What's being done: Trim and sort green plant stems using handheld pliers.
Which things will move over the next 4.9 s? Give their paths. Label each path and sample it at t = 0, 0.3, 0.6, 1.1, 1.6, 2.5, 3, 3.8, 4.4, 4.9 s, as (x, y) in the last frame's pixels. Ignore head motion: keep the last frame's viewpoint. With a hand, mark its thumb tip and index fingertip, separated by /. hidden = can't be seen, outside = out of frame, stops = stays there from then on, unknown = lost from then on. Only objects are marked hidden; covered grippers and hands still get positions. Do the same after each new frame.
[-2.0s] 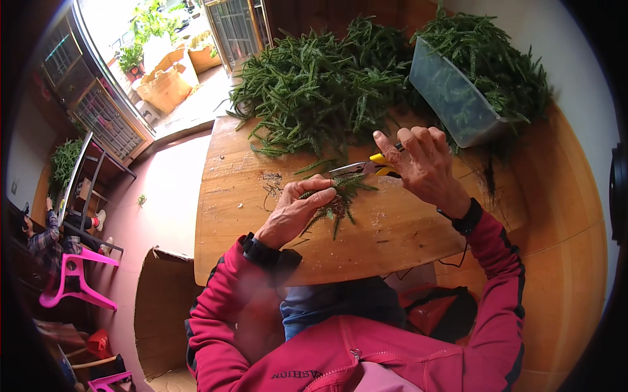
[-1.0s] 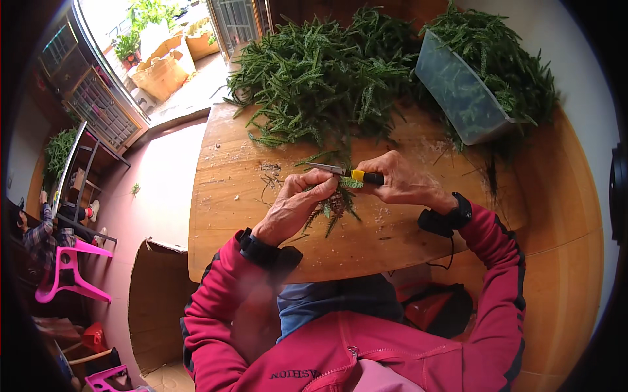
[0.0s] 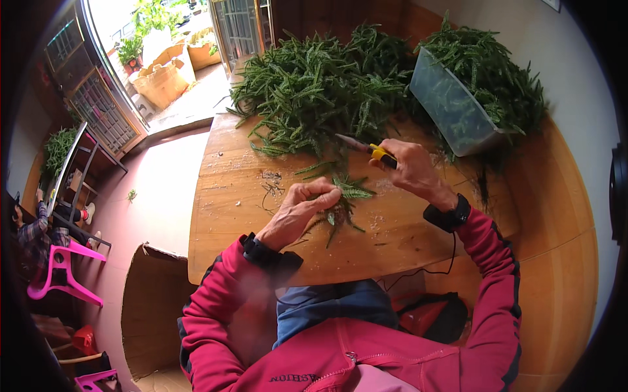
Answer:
yellow and black pliers: (372, 150) (367, 168) (365, 176) (365, 176) (361, 187) (368, 174) (365, 177) (369, 171) (364, 177) (358, 180)
green sprig with pine cone: (341, 201) (339, 195) (336, 198) (332, 200) (332, 201) (331, 202) (330, 203) (331, 201) (326, 190) (325, 193)
left hand: (337, 192)/(345, 195) (332, 185)/(339, 186) (331, 190)/(338, 191) (333, 190)/(338, 195) (334, 194)/(338, 198) (336, 197)/(340, 200) (335, 193)/(338, 200) (335, 196)/(338, 196) (332, 191)/(329, 178) (334, 192)/(329, 180)
right hand: (374, 165)/(377, 152) (378, 174)/(374, 158) (381, 177)/(374, 162) (377, 182)/(373, 169) (380, 201)/(377, 193) (389, 161)/(372, 138) (389, 163)/(371, 139) (392, 170)/(378, 153) (386, 177)/(374, 152) (388, 180)/(368, 152)

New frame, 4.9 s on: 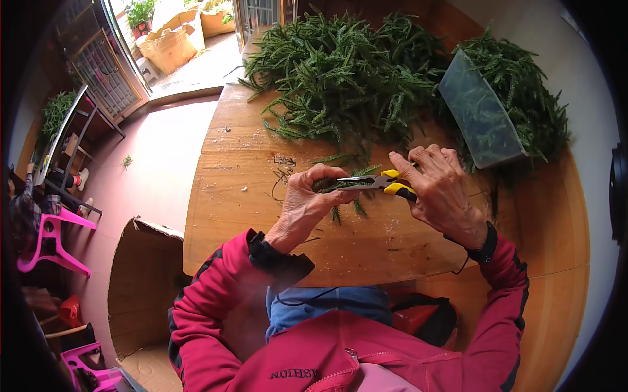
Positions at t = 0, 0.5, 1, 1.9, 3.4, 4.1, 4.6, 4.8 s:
yellow and black pliers: (381, 182) (380, 183) (381, 184) (380, 184) (382, 188) (397, 172) (369, 173) (393, 146)
green sprig with pine cone: (344, 191) (343, 192) (344, 196) (345, 195) (348, 195) (353, 198) (296, 199) (175, 208)
left hand: (354, 192)/(350, 178) (349, 190)/(346, 177) (351, 194)/(350, 186) (352, 196)/(349, 184) (352, 196)/(344, 182) (338, 177)/(345, 186) (266, 188)/(279, 184) (152, 215)/(157, 198)
right hand: (411, 186)/(397, 154) (412, 187)/(396, 158) (407, 184)/(398, 168) (402, 189)/(397, 173) (398, 200)/(392, 193) (407, 184)/(408, 167) (385, 181)/(383, 164) (400, 163)/(401, 145)

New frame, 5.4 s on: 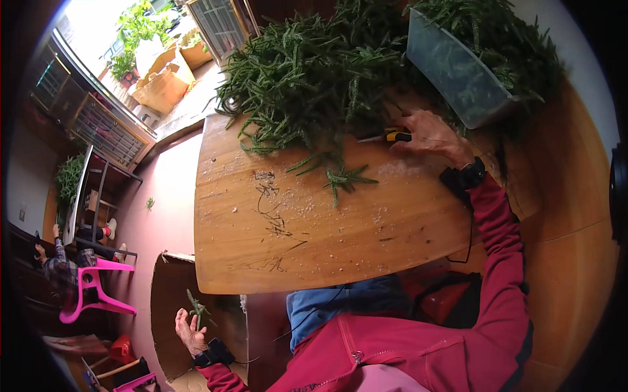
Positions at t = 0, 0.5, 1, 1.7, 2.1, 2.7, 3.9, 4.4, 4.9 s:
green branching sprig: (344, 179) (344, 179) (345, 164) (307, 132) (309, 138) (317, 136) (326, 171) (318, 181) (321, 171)
left hand: (179, 310)/(179, 306) (287, 172)/(296, 169) (320, 154)/(333, 142) (307, 141)/(294, 146) (299, 146)/(292, 148) (310, 150)/(309, 133) (298, 157)/(318, 165) (304, 168)/(324, 176) (303, 162)/(318, 166)
right hand: (399, 146)/(397, 124) (384, 147)/(383, 125) (372, 154)/(369, 143) (312, 135)/(311, 94) (332, 130)/(319, 112) (328, 132)/(330, 134) (332, 156)/(321, 146) (325, 174)/(314, 161) (324, 160)/(319, 153)

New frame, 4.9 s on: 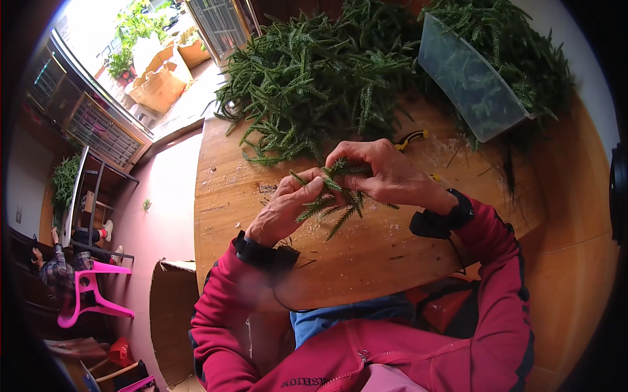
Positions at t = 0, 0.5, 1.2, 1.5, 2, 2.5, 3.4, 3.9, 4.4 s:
green branching sprig: (336, 188) (339, 193) (339, 182) (338, 181) (331, 170) (334, 170) (311, 163) (323, 163) (331, 172)
left hand: (317, 178)/(332, 182) (324, 192)/(342, 208) (329, 188)/(342, 188) (323, 179)/(337, 183) (311, 175)/(325, 173) (315, 179)/(328, 175) (295, 165)/(305, 159) (301, 171)/(309, 161) (315, 179)/(320, 168)
right hand: (340, 178)/(334, 170) (341, 187)/(339, 179) (347, 173)/(343, 164) (344, 172)/(337, 163) (417, 94)/(416, 89) (417, 101)/(418, 96) (347, 173)/(348, 177) (352, 175)/(346, 181) (360, 175)/(353, 178)

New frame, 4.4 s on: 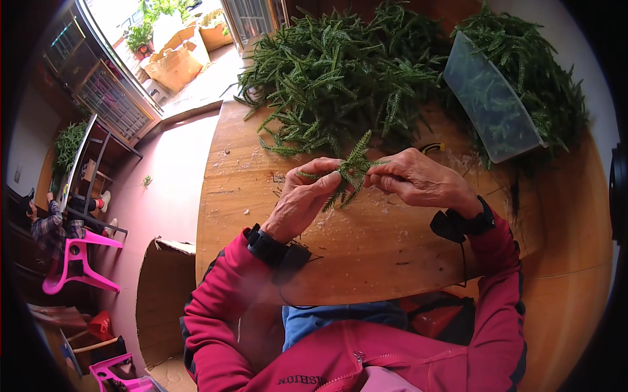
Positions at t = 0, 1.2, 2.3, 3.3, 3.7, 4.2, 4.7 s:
green branching sprig: (349, 171) (357, 176) (349, 170) (350, 174) (355, 186) (359, 196) (360, 198)
left hand: (334, 176)/(340, 166) (344, 188)/(352, 178) (339, 181)/(347, 173) (339, 179)/(344, 171) (347, 183)/(349, 179) (352, 191)/(356, 187) (352, 192)/(357, 189)
right hand: (378, 178)/(370, 180) (376, 188)/(376, 184) (361, 174)/(355, 167) (374, 158)/(356, 147) (367, 178)/(356, 169) (368, 188)/(355, 182) (363, 185)/(357, 181)

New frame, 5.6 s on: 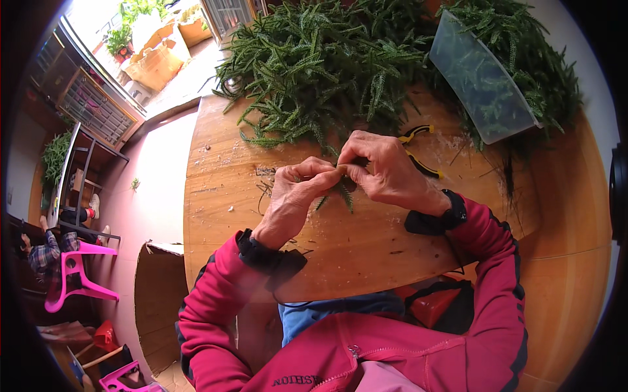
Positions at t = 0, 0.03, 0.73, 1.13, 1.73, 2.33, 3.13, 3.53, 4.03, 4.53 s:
green branching sprig: (341, 187) (341, 187) (346, 189) (351, 202) (346, 196) (348, 191) (355, 205) (352, 201) (354, 204) (353, 196)
small brown pine cone: hidden hidden hidden hidden hidden (344, 206) (353, 219) (352, 217) (351, 216) hidden
left hand: (334, 171)/(339, 169) (333, 173)/(339, 171) (339, 181)/(344, 184) (343, 191)/(346, 195) (346, 189)/(346, 190) (338, 178)/(341, 190) (350, 192)/(348, 202) stops
right hand: (345, 169)/(347, 164) (345, 170)/(346, 165) (351, 176)/(342, 171) (351, 192)/(351, 184) (352, 181)/(353, 178) (349, 175)/(339, 171) (353, 191)/(362, 191) (350, 175)/(339, 167) (356, 189)/(351, 181) (350, 184)/(363, 187)

